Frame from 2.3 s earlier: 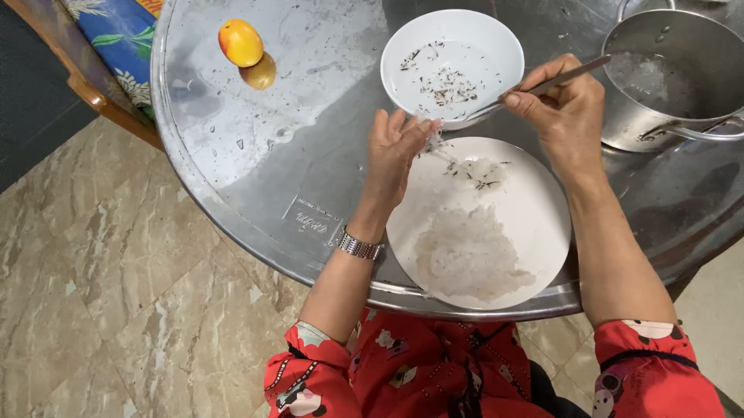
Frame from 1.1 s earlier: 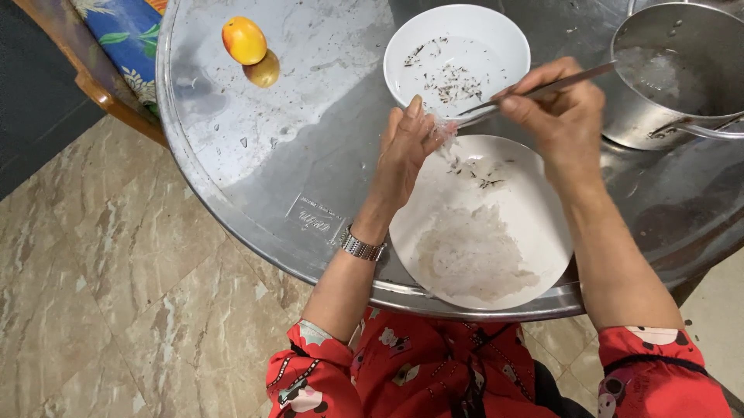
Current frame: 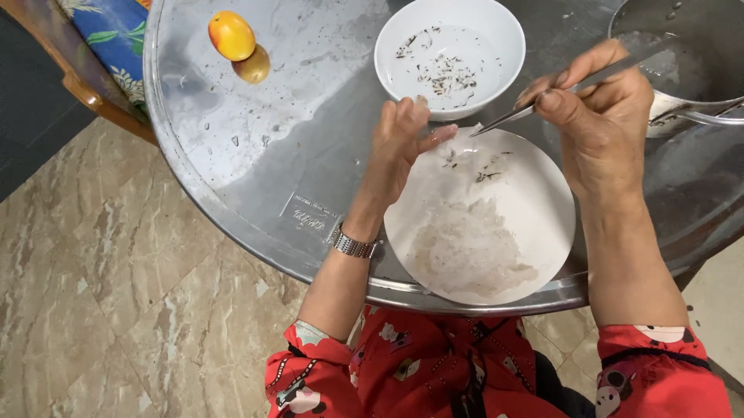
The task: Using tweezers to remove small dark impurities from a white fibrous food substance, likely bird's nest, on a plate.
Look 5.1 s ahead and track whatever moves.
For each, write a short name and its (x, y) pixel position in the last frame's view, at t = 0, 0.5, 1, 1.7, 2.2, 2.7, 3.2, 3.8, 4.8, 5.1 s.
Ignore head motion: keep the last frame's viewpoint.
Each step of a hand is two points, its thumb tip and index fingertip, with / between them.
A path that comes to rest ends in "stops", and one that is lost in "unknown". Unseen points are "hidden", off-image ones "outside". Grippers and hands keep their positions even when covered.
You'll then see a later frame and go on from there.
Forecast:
metal tweezers: (572, 88) (551, 81) (502, 118) (522, 95) (534, 90) (526, 94) (535, 89) (520, 91) (533, 46) (536, 42)
small white bird's nest clump: (463, 136) (451, 145) (431, 132) (436, 135) (436, 131) (435, 132) (435, 132) (433, 133) stops
left hand: (423, 110)/(409, 118) (459, 144)/(455, 105) (441, 125)/(426, 106) (436, 125)/(427, 92) (434, 128)/(426, 103) (436, 126)/(428, 99) (435, 128)/(426, 95) (433, 127)/(412, 114) (445, 132)/(429, 94) (434, 121)/(423, 111)
right hand: (535, 93)/(564, 90) (517, 84)/(544, 74) (458, 131)/(481, 120) (489, 97)/(518, 84) (496, 96)/(530, 81) (490, 102)/(519, 87) (498, 92)/(535, 80) (497, 99)/(522, 82) (503, 47)/(522, 41) (501, 47)/(524, 32)

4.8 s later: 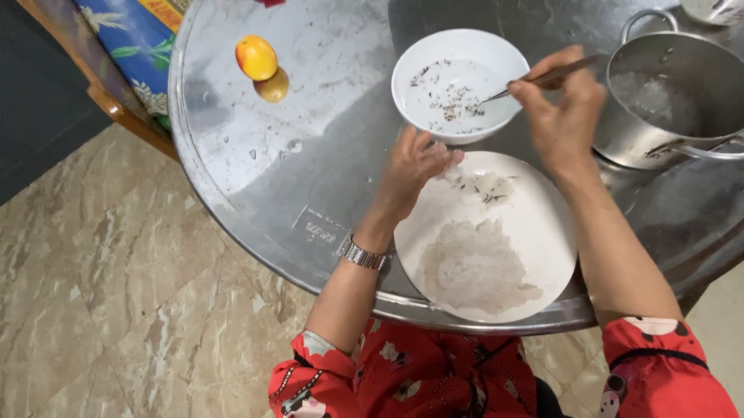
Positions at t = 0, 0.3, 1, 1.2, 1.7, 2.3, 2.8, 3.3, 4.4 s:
metal tweezers: (541, 80) (544, 76) (517, 124) (523, 121) (564, 168) (562, 151) (541, 148) (562, 139) (540, 147)
small white bird's nest clump: (444, 160) (445, 159) (449, 148) (454, 153) (487, 232) hidden hidden hidden hidden
left hand: (459, 154)/(442, 118) (448, 143)/(436, 134) (433, 124)/(442, 121) (427, 125)/(441, 113) (436, 133)/(431, 113) (462, 157)/(417, 118) (476, 176)/(450, 173) (479, 178)/(454, 172) (463, 172)/(437, 167)
right hand: (513, 79)/(531, 75) (511, 79)/(534, 67) (489, 133)/(505, 122) (502, 123)/(521, 115) (540, 188)/(555, 168) (530, 158)/(544, 154) (510, 155)/(527, 151) (540, 137)/(561, 134) (512, 159)/(527, 149)

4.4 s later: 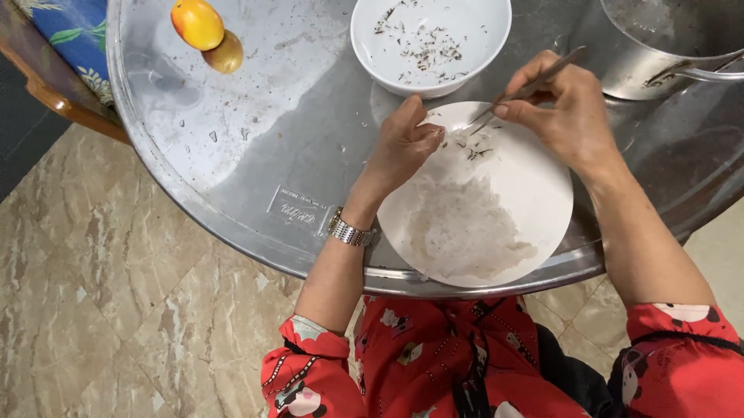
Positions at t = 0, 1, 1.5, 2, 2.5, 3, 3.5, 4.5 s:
metal tweezers: (523, 92) (540, 70) (540, 72) (546, 71) (567, 61) (560, 133) (541, 88) (532, 108)
small white bird's nest clump: (451, 132) (464, 119) (466, 120) (469, 118) (487, 110) (485, 193) hidden hidden
left hand: (440, 131)/(410, 129) (447, 125)/(406, 124) (448, 120)/(398, 117) (447, 124)/(399, 117) (436, 117)/(417, 88) (441, 118)/(415, 94) (441, 122)/(415, 93) (445, 126)/(423, 85)
right hand: (492, 109)/(508, 96) (523, 66)/(540, 65) (522, 72)/(539, 71) (529, 68)/(544, 66) (552, 57)/(569, 56) (538, 154)/(545, 136) (500, 96)/(527, 87) (493, 116)/(514, 120)

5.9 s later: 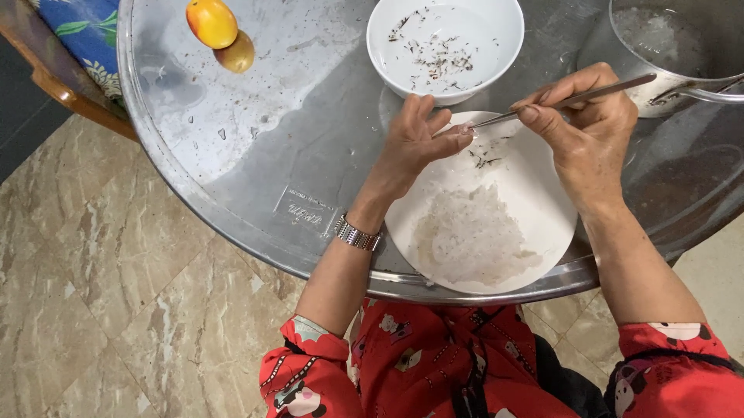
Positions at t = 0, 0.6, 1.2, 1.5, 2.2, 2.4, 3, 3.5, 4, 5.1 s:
metal tweezers: (560, 102) (554, 98) (565, 92) (566, 91) (541, 25) (504, 22) (542, 77) (553, 75) (531, 87) (580, 106)
left hand: (468, 136)/(428, 121) (468, 135)/(448, 101) (457, 132)/(435, 98) (458, 132)/(427, 79) (451, 121)/(421, 65) (450, 117)/(427, 69) (437, 98)/(424, 71) (429, 98)/(424, 76) (411, 97)/(412, 65) (449, 117)/(434, 75)
right hand: (519, 103)/(549, 99) (522, 100)/(551, 94) (537, 92)/(562, 88) (535, 90)/(560, 85) (510, 29)/(528, 21) (475, 46)/(494, 40) (515, 92)/(539, 74) (528, 76)/(549, 74) (500, 100)/(523, 86) (542, 117)/(565, 105)

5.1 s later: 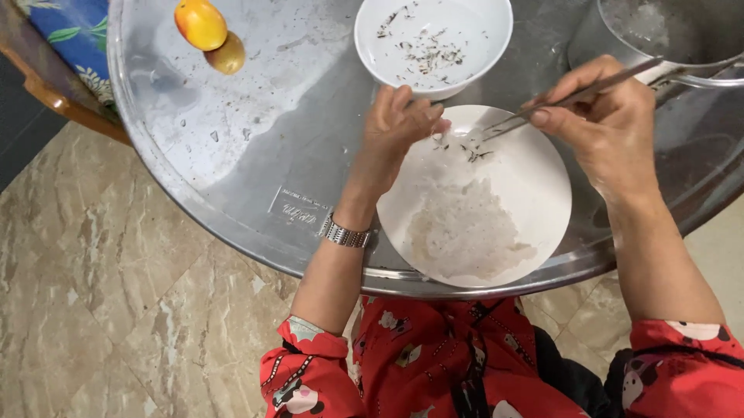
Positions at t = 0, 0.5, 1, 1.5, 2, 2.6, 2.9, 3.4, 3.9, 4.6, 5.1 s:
metal tweezers: (567, 99) (546, 115) (562, 99) (548, 86) (561, 77) (575, 59) (582, 69) (538, 101) (539, 96) (537, 96) (533, 96)
small white bird's nest clump: (471, 138) (471, 138) (479, 145) (469, 140) (474, 128) (489, 113) (502, 119) hidden hidden hidden hidden
left hand: (436, 114)/(421, 72) (443, 123)/(403, 82) (467, 138)/(432, 131) (466, 139)/(446, 124) (457, 134)/(429, 126) (456, 128)/(426, 126) (453, 127)/(426, 126) (451, 127)/(431, 126) (454, 134)/(442, 105) (468, 143)/(441, 136) (463, 137)/(453, 122)
right hand: (530, 111)/(552, 98) (516, 128)/(527, 121) (533, 107)/(553, 98) (534, 84)/(549, 85) (545, 75)/(556, 75) (554, 57)/(570, 58) (571, 63)/(591, 57) (510, 111)/(529, 101) (518, 94)/(542, 91) (507, 104)/(528, 100) (498, 111)/(517, 102)

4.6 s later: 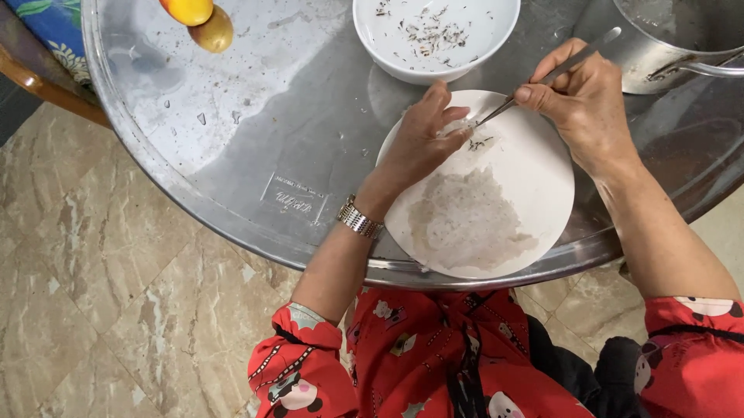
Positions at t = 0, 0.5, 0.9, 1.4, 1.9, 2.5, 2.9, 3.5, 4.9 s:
metal tweezers: (546, 79) (542, 79) (556, 73) (576, 55) (547, 56) (568, 41) (550, 73) (578, 82) (564, 81)
small white bird's nest clump: (462, 125) (462, 129) (471, 125) (476, 113) (469, 120) (455, 109) (457, 110) stops
left hand: (471, 128)/(444, 120) (467, 122)/(457, 106) (461, 119)/(451, 86) (436, 115)/(431, 119) (471, 124)/(451, 85) (463, 112)/(421, 106) (460, 111)/(449, 72) (458, 115)/(444, 86) (462, 111)/(424, 107)
right hand: (514, 87)/(536, 83) (505, 95)/(525, 85) (520, 87)/(543, 74) (546, 61)/(568, 51) (515, 62)/(538, 52) (532, 47)/(559, 34) (506, 80)/(536, 72) (532, 85)/(568, 76) (527, 84)/(559, 74)

